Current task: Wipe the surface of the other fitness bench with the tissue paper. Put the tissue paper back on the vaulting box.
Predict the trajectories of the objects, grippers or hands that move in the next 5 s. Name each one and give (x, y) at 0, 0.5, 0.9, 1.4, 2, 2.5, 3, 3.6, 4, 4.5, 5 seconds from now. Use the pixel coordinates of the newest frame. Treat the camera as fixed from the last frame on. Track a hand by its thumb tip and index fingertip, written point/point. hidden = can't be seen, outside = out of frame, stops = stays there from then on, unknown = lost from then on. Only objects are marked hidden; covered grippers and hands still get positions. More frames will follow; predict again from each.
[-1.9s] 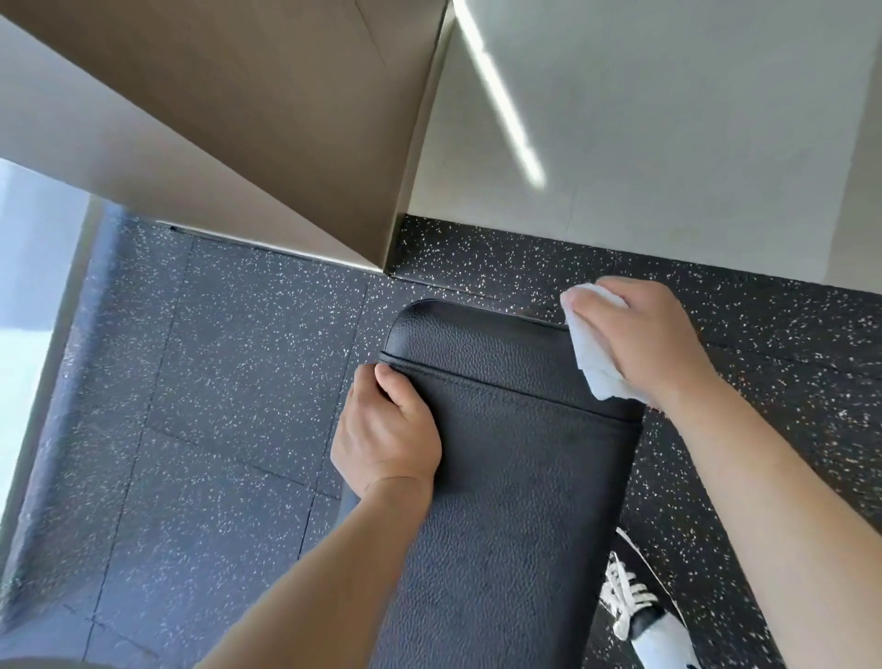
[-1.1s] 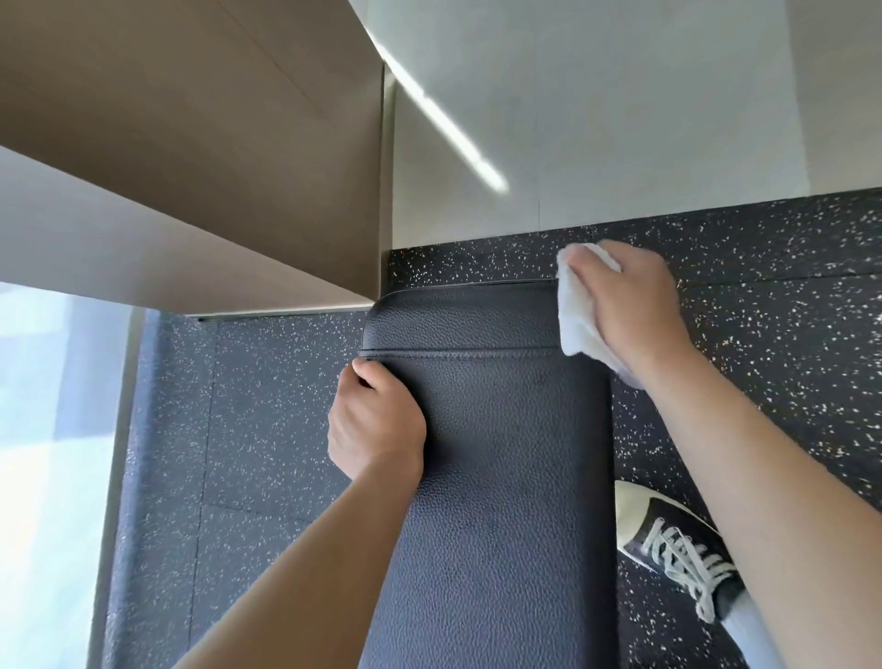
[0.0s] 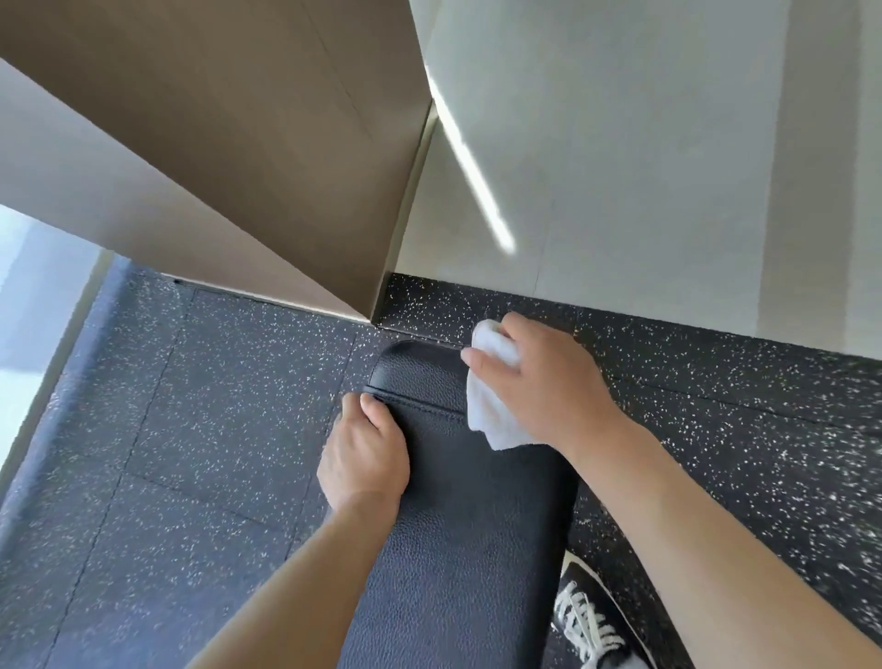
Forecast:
white tissue paper: (492, 389) (411, 479) hidden hidden hidden hidden hidden hidden hidden hidden hidden
left hand: (360, 399)/(370, 417) (264, 534)/(245, 459) unknown
right hand: (468, 350)/(514, 365) (375, 402)/(459, 429) unknown

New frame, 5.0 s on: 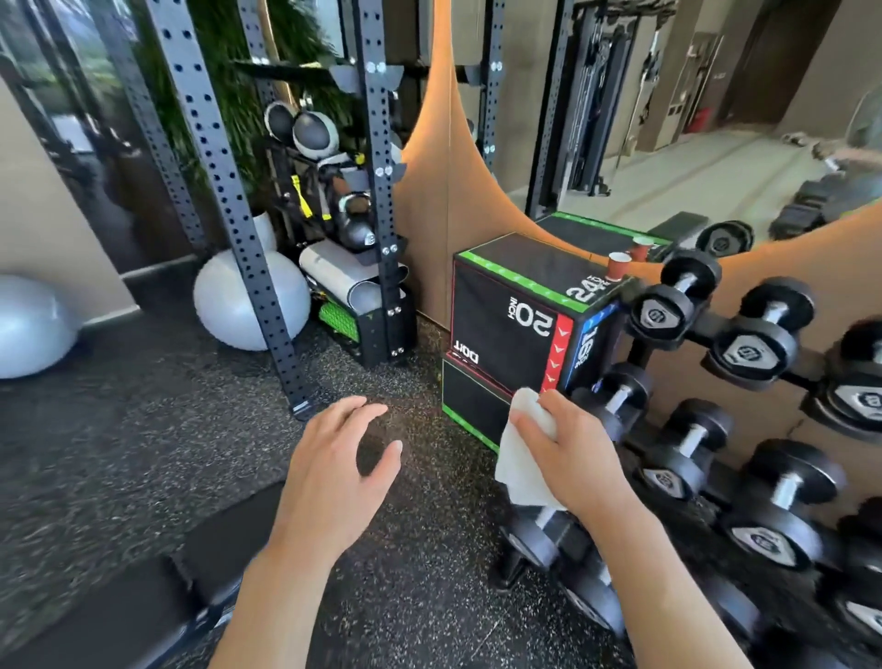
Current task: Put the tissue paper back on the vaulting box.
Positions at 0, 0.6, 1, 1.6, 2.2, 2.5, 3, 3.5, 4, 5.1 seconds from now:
white tissue paper: (524, 452) (485, 304) (475, 265) (478, 231) (532, 225) (536, 236) (519, 254) (522, 259) (527, 263) (528, 266)
left hand: (394, 440)/(384, 404) (406, 294)/(398, 278) (412, 251)/(409, 240) (427, 223)/(426, 215) (498, 212)/(499, 205) (508, 224)/(509, 219) (510, 240)/(516, 240) (509, 259)/(518, 258) (510, 263)/(517, 263) (521, 265)/(523, 262)
right hand: (520, 409)/(548, 434) (485, 279)/(501, 293) (476, 243)/(488, 257) (482, 215)/(490, 225) (537, 214)/(544, 222) (540, 227)/(547, 234) (521, 248)/(526, 254) (530, 260)/(533, 261) (536, 269)/(537, 267) (533, 269)/(540, 268)

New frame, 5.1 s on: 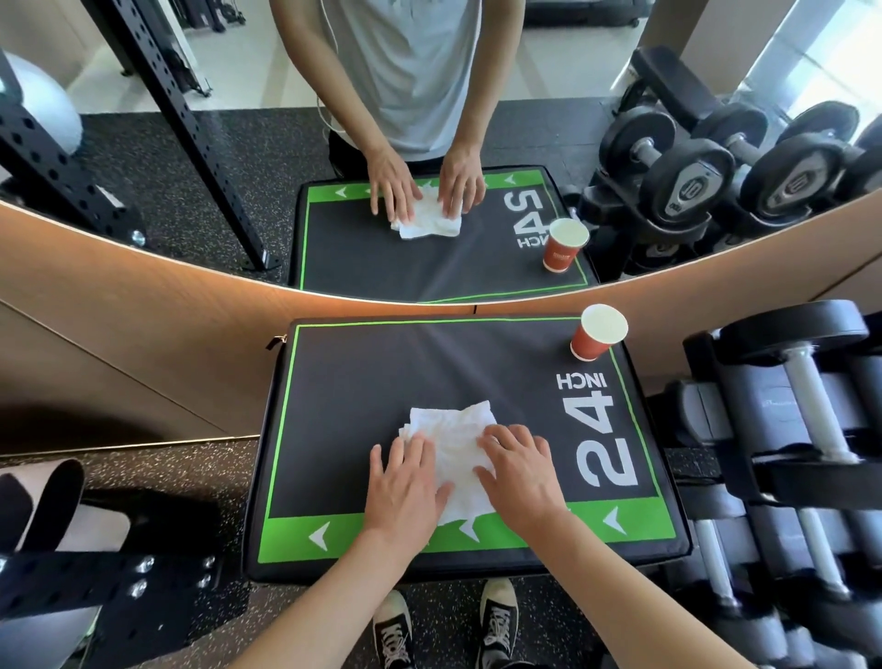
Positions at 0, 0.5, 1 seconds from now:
white tissue paper: (453, 455) (426, 436) (364, 423)
left hand: (449, 477)/(426, 442) (393, 464)/(402, 432) (358, 472)/(355, 431)
right hand: (477, 463)/(478, 438) (431, 451)/(433, 409) (386, 461)/(387, 421)

